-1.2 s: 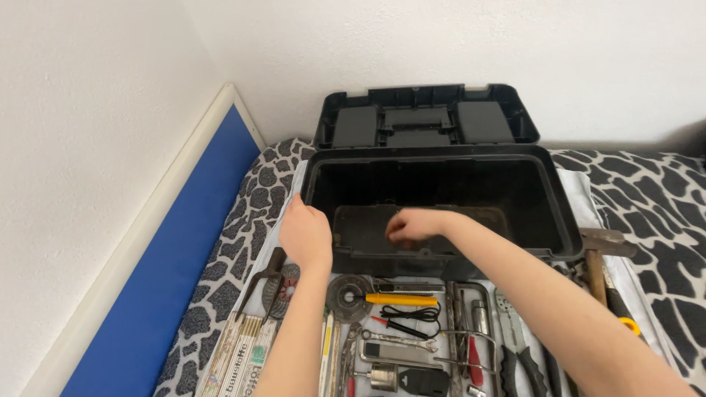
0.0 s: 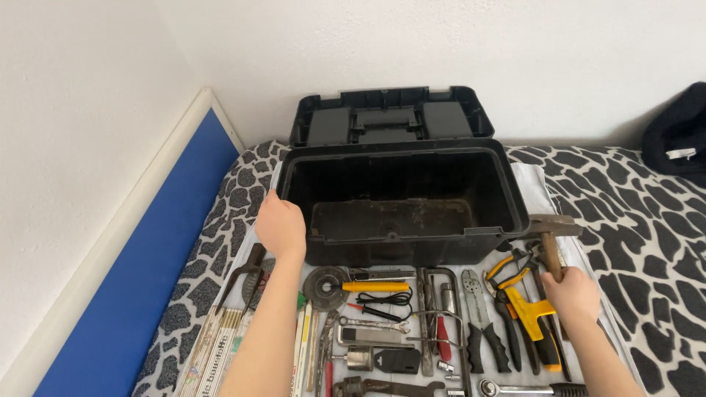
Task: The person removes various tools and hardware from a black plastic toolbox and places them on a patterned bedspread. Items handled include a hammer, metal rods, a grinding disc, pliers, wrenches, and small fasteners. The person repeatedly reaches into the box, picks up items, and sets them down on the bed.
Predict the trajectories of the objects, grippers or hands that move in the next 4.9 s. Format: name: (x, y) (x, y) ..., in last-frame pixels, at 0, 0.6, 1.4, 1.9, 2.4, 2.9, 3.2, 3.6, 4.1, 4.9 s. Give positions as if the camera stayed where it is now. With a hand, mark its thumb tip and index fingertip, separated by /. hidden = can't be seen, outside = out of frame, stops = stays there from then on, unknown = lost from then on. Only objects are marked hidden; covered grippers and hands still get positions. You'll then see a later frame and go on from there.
wooden-handled hammer: (554, 265) (596, 234) (369, 213) (355, 216) (356, 220) (356, 226) (357, 225) (365, 220) stops
steel hammer with black grip: (559, 266) (559, 266) (559, 266) (559, 266) (559, 266) (559, 266) (559, 266) (559, 266) (559, 266) (570, 281)
right hand: (545, 273)/(555, 287) (586, 249)/(596, 252) (375, 221)/(384, 218) (363, 224)/(369, 222) (369, 224)/(371, 223) (371, 230)/(370, 226) (363, 229)/(364, 222) (362, 192)/(363, 190) (568, 220)/(565, 208) (572, 322)/(588, 326)

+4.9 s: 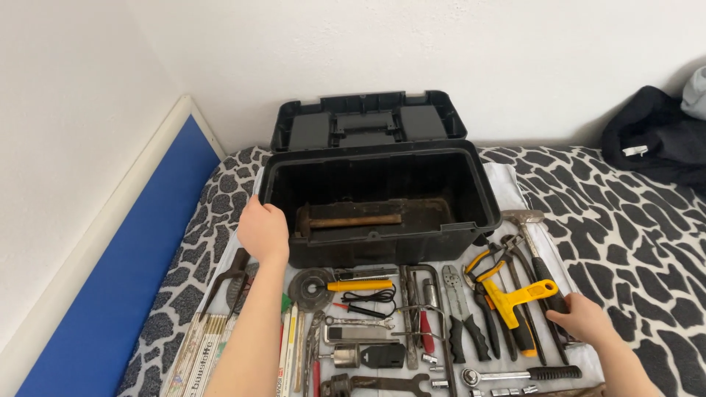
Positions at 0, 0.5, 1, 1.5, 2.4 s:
steel hammer with black grip: (544, 273) (557, 257) (575, 236) (517, 192) (440, 225)
left hand: (261, 208)/(255, 196) (261, 208)/(255, 197) (260, 208)/(255, 197) (263, 207)/(258, 198) (454, 241)/(474, 218)
right hand: (547, 312)/(563, 315) (563, 282)/(580, 294) (575, 266)/(606, 268) (546, 239)/(558, 242) (491, 225)/(487, 265)

